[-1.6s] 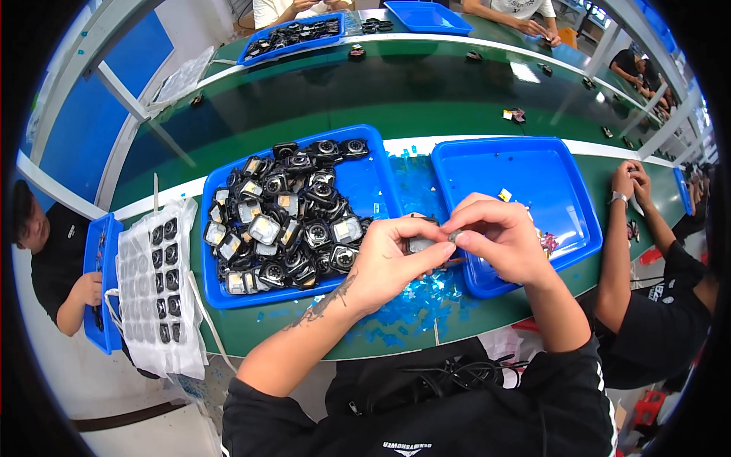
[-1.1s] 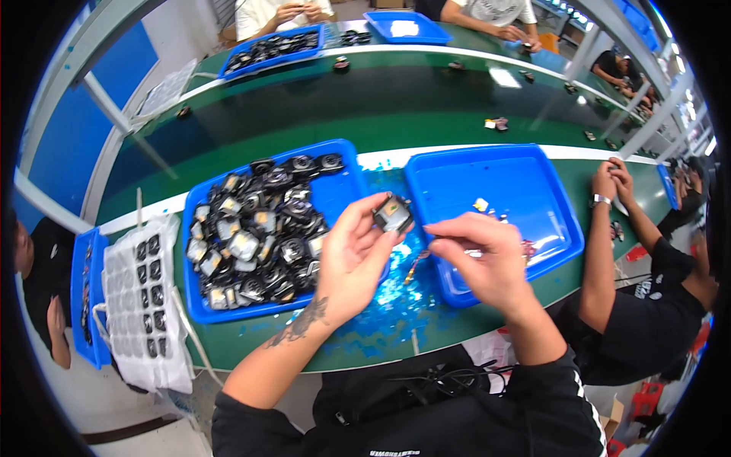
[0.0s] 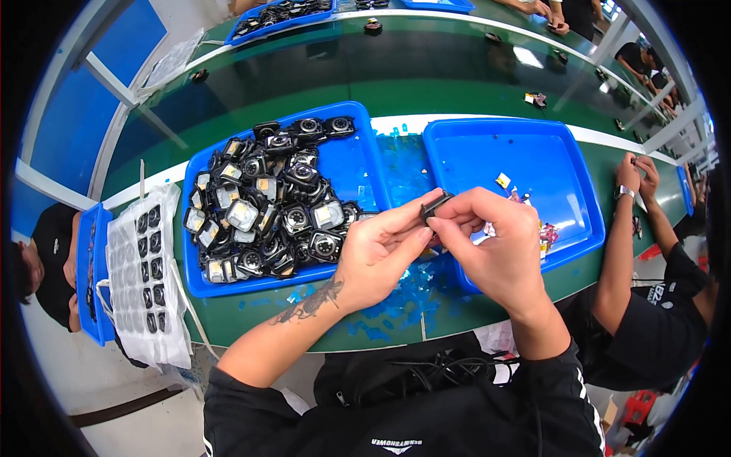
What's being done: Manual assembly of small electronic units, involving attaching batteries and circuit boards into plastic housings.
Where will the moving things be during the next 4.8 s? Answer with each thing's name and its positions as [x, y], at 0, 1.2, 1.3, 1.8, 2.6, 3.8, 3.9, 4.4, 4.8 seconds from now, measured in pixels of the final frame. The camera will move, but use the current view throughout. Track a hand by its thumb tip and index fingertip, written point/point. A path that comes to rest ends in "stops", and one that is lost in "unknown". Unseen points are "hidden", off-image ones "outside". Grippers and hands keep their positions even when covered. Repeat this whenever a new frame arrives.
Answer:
black plastic watch housing: [435, 207] [438, 215] [441, 219] [443, 217] [443, 215] [439, 209] [445, 199] [425, 98] [446, 94]
red circuit board with battery: [435, 238] [453, 251] [461, 236] [446, 226] [447, 206] [440, 204] [445, 193] [422, 91] [444, 90]
left hand: [428, 235]/[436, 191] [433, 239]/[451, 215] [434, 247]/[443, 231] [442, 242]/[449, 232] [438, 237]/[443, 188] [435, 229]/[428, 190] [439, 226]/[419, 172] [472, 300]/[505, 308] [454, 284]/[463, 270]
right hand: [439, 221]/[447, 217] [465, 239]/[468, 231] [467, 233]/[469, 231] [460, 235]/[467, 221] [456, 222]/[476, 204] [442, 224]/[450, 185] [445, 216]/[452, 175] [423, 106]/[428, 85] [422, 100]/[418, 89]

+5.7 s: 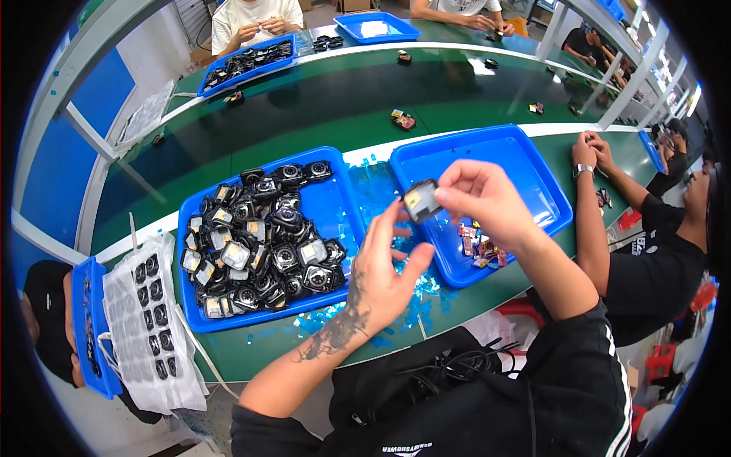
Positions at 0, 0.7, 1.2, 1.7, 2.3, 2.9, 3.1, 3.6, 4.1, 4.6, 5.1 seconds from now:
black plastic watch housing: [421, 201] [373, 232] [396, 240] [383, 240] [384, 236] [374, 204] [376, 206] [397, 214] [400, 215] [414, 225] [400, 213]
red circuit board with battery: hidden [483, 210] [423, 254] [400, 240] [398, 252] [387, 234] [395, 233] [394, 242] [403, 249] [411, 255] [407, 249]
left hand: [428, 247]/[412, 217] [386, 223]/[382, 204] [432, 256]/[430, 248] [420, 245]/[419, 239] [412, 234]/[423, 233] [383, 220]/[374, 187] [387, 221]/[377, 191] [403, 232]/[405, 198] [408, 238]/[409, 204] [408, 244]/[414, 211] [395, 223]/[402, 200]
right hand: [433, 199]/[437, 197] [486, 201]/[487, 199] [430, 238]/[443, 232] [425, 230]/[438, 228] [423, 230]/[415, 224] [424, 224]/[423, 213] [424, 219]/[421, 208] [413, 224]/[414, 216] [416, 224]/[418, 216] [424, 231]/[445, 226] [418, 256]/[420, 232]

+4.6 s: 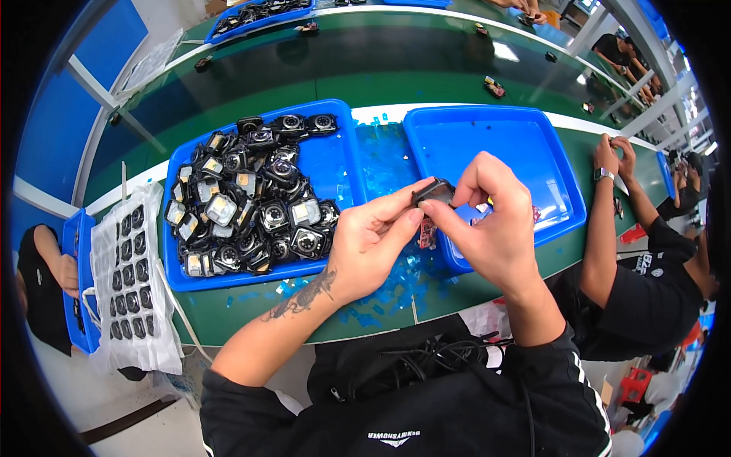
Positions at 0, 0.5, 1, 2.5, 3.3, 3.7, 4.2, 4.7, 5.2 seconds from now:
black plastic watch housing: [433, 194] [416, 179] [418, 198] [407, 104] [466, 79] stops
red circuit board with battery: [427, 232] [421, 224] [432, 234] [401, 99] [465, 74] stops
black plastic watch housing: [304, 213] [304, 213] [304, 213] [304, 213] [341, 188] [358, 177] [379, 190] [382, 191] [388, 190]
left hand: [417, 216]/[428, 180] [406, 190]/[417, 166] [424, 226]/[442, 202] [436, 225]/[407, 162] [409, 250]/[372, 226] [353, 167]/[363, 156] [390, 187]/[385, 156] [407, 209]/[416, 188] [424, 222]/[425, 188]
right hand: [438, 204]/[463, 202] [426, 231]/[434, 204] [458, 216]/[458, 208] [427, 121]/[433, 82] [318, 192]/[324, 183] [444, 142]/[444, 145] [506, 183]/[506, 174] [509, 177]/[511, 170] [482, 166]/[493, 164]

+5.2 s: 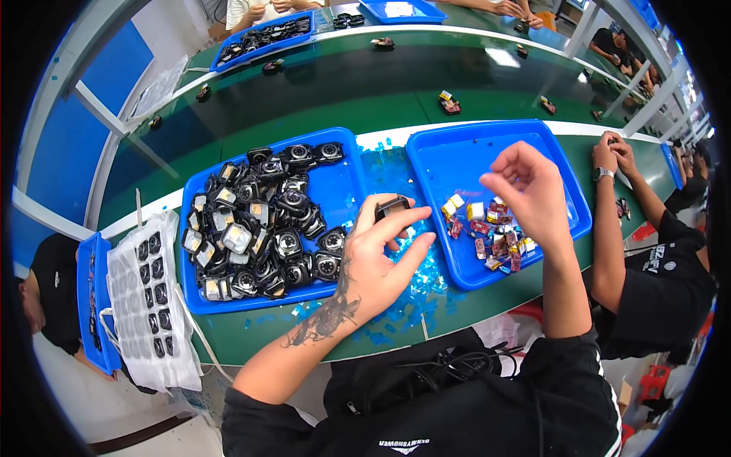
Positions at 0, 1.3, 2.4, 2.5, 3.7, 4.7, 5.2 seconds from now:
black plastic watch housing: [393, 214] [408, 230] [399, 229] [401, 231] [425, 207] [424, 207] [430, 217]
red circuit board with battery: [471, 209] [444, 217] [435, 222] [436, 225] [430, 241] [427, 236] [435, 253]
left hand: [426, 243]/[426, 211] [433, 241]/[434, 229] [426, 232]/[428, 226] [428, 235]/[431, 229] [415, 227]/[417, 184] [416, 231]/[421, 192] [417, 234]/[423, 199]
right hand: [480, 184]/[491, 181] [433, 226]/[448, 221] [446, 212]/[431, 194] [448, 209]/[433, 191] [431, 225]/[431, 218] [428, 222]/[432, 214] [433, 231]/[451, 229]

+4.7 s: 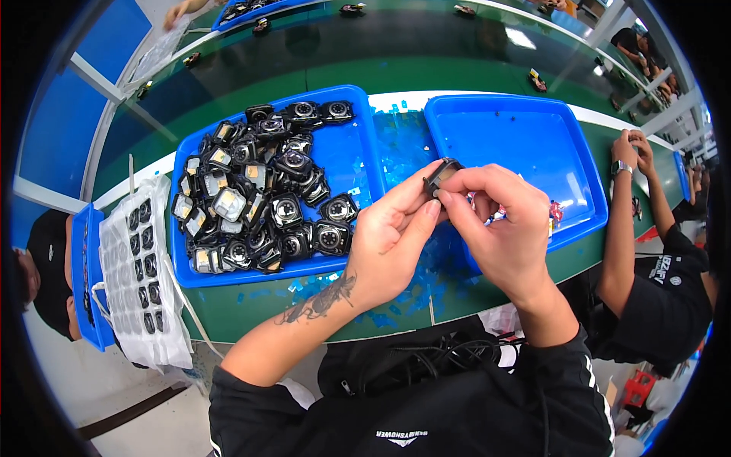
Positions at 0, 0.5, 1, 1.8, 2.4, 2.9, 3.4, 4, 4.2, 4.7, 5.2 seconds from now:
black plastic watch housing: [443, 179] [456, 187] [375, 195] [442, 195] [415, 208] [445, 202] [403, 199] [424, 67] [417, 67] [491, 32] [491, 32]
red circuit board with battery: [448, 213] [461, 226] [421, 216] [458, 221] [430, 225] [459, 220] [411, 220] [434, 67] [428, 67] [494, 33] [494, 33]
left hand: [436, 206]/[443, 161] [438, 210]/[445, 170] [434, 206]/[442, 144] [450, 223]/[460, 193] [452, 223]/[455, 167] [445, 226]/[447, 183] [445, 216]/[433, 162] unknown
right hand: [450, 197]/[455, 188] [455, 207]/[477, 208] [464, 219]/[470, 201] [462, 215]/[480, 194] [461, 210]/[481, 187] [455, 219]/[464, 185] [454, 204]/[459, 163] [433, 78]/[435, 68] [433, 75]/[434, 63] [519, 170]/[520, 164] [503, 192]/[501, 182]

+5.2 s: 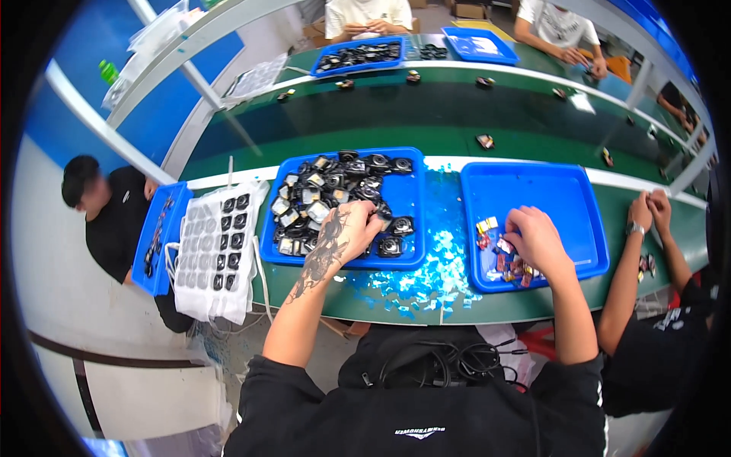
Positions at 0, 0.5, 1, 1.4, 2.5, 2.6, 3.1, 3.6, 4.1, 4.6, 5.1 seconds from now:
black plastic watch housing: [377, 215] [431, 203] [432, 229] [423, 226] [426, 213] [428, 216] [449, 217] [450, 217] [451, 226] [438, 206] [443, 237]
red circuit board with battery: [506, 243] [482, 230] [468, 235] [450, 236] [450, 247] [436, 247] [451, 240] [448, 245] [451, 251] [436, 237] [456, 249]
left hand: [380, 220]/[373, 216] [437, 205]/[440, 185] [457, 234]/[456, 230] [448, 227]/[448, 225] [422, 207]/[432, 203] [425, 210]/[431, 203] [442, 229]/[451, 207] [442, 236]/[451, 212] [439, 235]/[450, 217] [426, 221]/[438, 206] [438, 249]/[444, 238]
right hand: [511, 238]/[509, 229] [487, 215]/[496, 211] [457, 214]/[463, 211] [450, 212]/[456, 206] [461, 243]/[457, 231] [450, 243]/[449, 230] [452, 229]/[455, 223] [451, 230]/[455, 224] [452, 232]/[473, 225] [445, 249]/[449, 238] [464, 246]/[466, 235]

